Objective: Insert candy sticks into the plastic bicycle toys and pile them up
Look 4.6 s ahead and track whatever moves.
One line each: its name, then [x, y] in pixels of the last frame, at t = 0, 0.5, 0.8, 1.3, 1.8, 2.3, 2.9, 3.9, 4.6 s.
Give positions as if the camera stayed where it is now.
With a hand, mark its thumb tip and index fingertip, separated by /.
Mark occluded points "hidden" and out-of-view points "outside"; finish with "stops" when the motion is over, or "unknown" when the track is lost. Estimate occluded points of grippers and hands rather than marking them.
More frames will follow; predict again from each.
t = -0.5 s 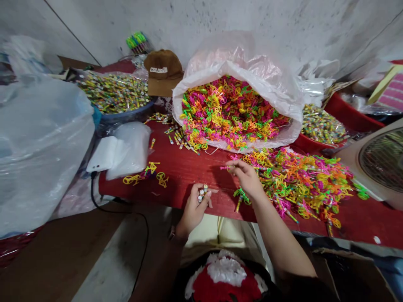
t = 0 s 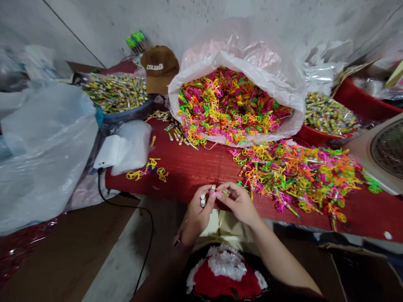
bunch of candy sticks: [204, 199] [152, 169] [138, 165] [181, 185] [194, 202] [201, 209] [202, 191] hidden [210, 209]
pink bicycle toy: [220, 194] [212, 196] [208, 197] [202, 199] [212, 190] [215, 195] hidden hidden hidden
orange bicycle toy: hidden hidden hidden hidden hidden hidden hidden [212, 183] [214, 193]
left hand: [215, 193]/[214, 190] [161, 164]/[160, 166] [147, 161]/[142, 158] [187, 180]/[186, 178] [208, 197]/[211, 194] [212, 205]/[213, 203] [207, 192]/[206, 185] unknown
right hand: [216, 195]/[218, 192] [222, 157]/[225, 157] [216, 166]/[215, 161] [205, 205]/[197, 195] [213, 184]/[217, 185] [214, 187]/[220, 189] [238, 169]/[241, 172] [214, 193]/[216, 193] [217, 191]/[213, 187]

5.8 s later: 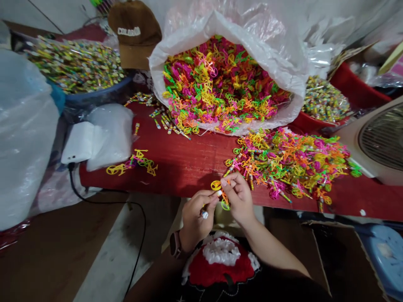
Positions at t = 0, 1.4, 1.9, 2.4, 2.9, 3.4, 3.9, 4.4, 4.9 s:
bunch of candy sticks: [205, 212] [205, 241] [197, 198] [196, 186] [197, 186] [217, 196] [209, 192] [202, 188] [217, 194]
orange bicycle toy: [222, 193] [215, 207] hidden hidden hidden hidden hidden hidden hidden
pink bicycle toy with green wheels: hidden hidden hidden hidden [213, 167] [218, 190] [219, 187] [213, 199] [221, 189]
left hand: [214, 200]/[217, 203] [208, 218]/[214, 218] [204, 191]/[206, 183] [203, 180]/[204, 178] [201, 185]/[202, 184] [216, 198]/[222, 197] [215, 196]/[223, 193] [204, 191]/[207, 197] [218, 199]/[224, 191]
right hand: [222, 181]/[224, 184] [208, 190]/[213, 194] [231, 155]/[234, 158] [227, 123]/[227, 120] [210, 167]/[216, 171] [217, 188]/[223, 197] [221, 186]/[226, 196] [215, 199]/[219, 208] [224, 187]/[226, 199]

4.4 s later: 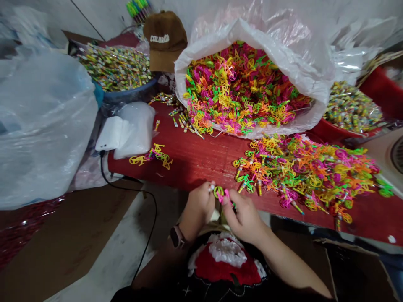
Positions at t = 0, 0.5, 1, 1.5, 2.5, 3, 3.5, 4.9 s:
bunch of candy sticks: [212, 186] [227, 194] [226, 200] [224, 203] [220, 201] hidden hidden hidden
pink bicycle toy with green wheels: [223, 198] [232, 189] [228, 194] [228, 196] [225, 197] hidden hidden hidden
clump of colorful bicycle toys: hidden hidden hidden hidden hidden hidden [202, 124] [207, 140]
left hand: [214, 189]/[216, 196] [228, 199]/[234, 192] [224, 203]/[227, 206] [225, 205]/[230, 205] [220, 200]/[225, 202] [199, 153]/[199, 148] [198, 126]/[196, 115] [208, 159]/[204, 146]
right hand: [224, 198]/[228, 207] [235, 188]/[236, 199] [230, 193]/[235, 204] [231, 195]/[237, 206] [226, 201]/[230, 211] [261, 161]/[264, 161] [223, 128]/[230, 113] [225, 180]/[223, 178]

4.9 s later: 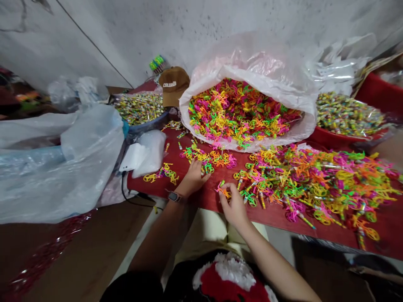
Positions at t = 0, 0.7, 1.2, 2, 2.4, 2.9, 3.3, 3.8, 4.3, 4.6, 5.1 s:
orange bicycle toy: [222, 190] [221, 192] [220, 194] [220, 195] [220, 195] [220, 195] [219, 195] [219, 195] [230, 188] [228, 188] [239, 197]
bunch of candy sticks: hidden [197, 174] [200, 172] [199, 172] [203, 174] [203, 173] [204, 176] [211, 175] [213, 181] [212, 193] [211, 194]
left hand: [209, 174]/[205, 162] [188, 178]/[195, 172] [195, 175]/[201, 175] [192, 174]/[195, 172] [192, 179]/[198, 181] [202, 176]/[200, 178] [206, 181]/[199, 182] [202, 180]/[207, 177] [213, 186]/[212, 185] [222, 199]/[219, 198] [221, 194]/[218, 202]
right hand: [223, 192]/[221, 191] [221, 196]/[217, 191] [221, 197]/[217, 192] [220, 199]/[215, 195] [220, 199]/[216, 195] [220, 199]/[216, 195] [219, 199]/[215, 195] [219, 199]/[215, 196] [230, 191]/[226, 191] [224, 193]/[217, 189] [232, 195]/[233, 192]

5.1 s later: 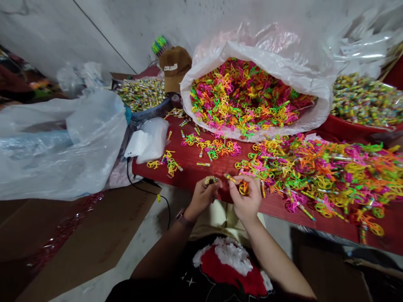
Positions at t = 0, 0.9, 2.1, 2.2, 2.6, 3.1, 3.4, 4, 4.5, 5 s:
orange bicycle toy: [238, 185] [234, 194] [242, 192] [241, 194] [258, 164] hidden hidden hidden hidden hidden
bunch of candy sticks: [210, 180] [219, 195] [227, 217] [228, 218] [212, 192] [203, 183] [198, 178] [207, 179] [202, 179] [208, 180]
orange bicycle toy: hidden hidden hidden hidden hidden hidden [220, 158] [218, 166] [217, 166] [223, 169]
pink bicycle toy: hidden hidden hidden hidden hidden hidden [227, 153] [216, 165] stops
left hand: [220, 181]/[217, 189] [234, 195]/[230, 196] [232, 212]/[239, 203] [230, 214]/[238, 206] [223, 191]/[221, 190] [214, 181]/[208, 188] [206, 176]/[204, 185] [213, 178]/[212, 181] [210, 176]/[212, 178] [215, 179]/[216, 177]
right hand: [230, 182]/[232, 180] [230, 195]/[229, 175] [245, 195]/[243, 200] [243, 197]/[242, 203] [262, 161]/[262, 164] [225, 154]/[221, 153] [221, 166]/[219, 164] [220, 169]/[216, 167] [222, 166]/[220, 158] [223, 164]/[226, 157]

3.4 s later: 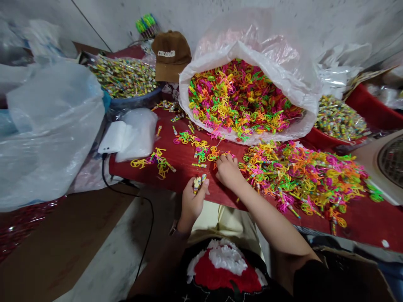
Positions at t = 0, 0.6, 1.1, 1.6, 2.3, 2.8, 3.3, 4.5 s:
bunch of candy sticks: [198, 182] [207, 182] [203, 183] [210, 184] [212, 190] [212, 180] [222, 194] [224, 204]
orange bicycle toy: [218, 159] [219, 169] [219, 169] [228, 173] [231, 178] [237, 174] [232, 182] [234, 194]
pink bicycle toy: [231, 156] [223, 170] stops
left hand: [208, 180]/[204, 189] [215, 182]/[212, 184] [212, 180]/[212, 181] [218, 183]/[218, 181] [220, 188]/[220, 182] [217, 181]/[217, 177] [223, 192]/[227, 184] [218, 207]/[227, 194]
right hand: [220, 169]/[217, 166] [221, 172]/[216, 170] [224, 169]/[222, 161] [229, 168]/[230, 160] [235, 170]/[236, 163] [241, 168]/[241, 160] [235, 177]/[233, 168] [237, 192]/[234, 189]

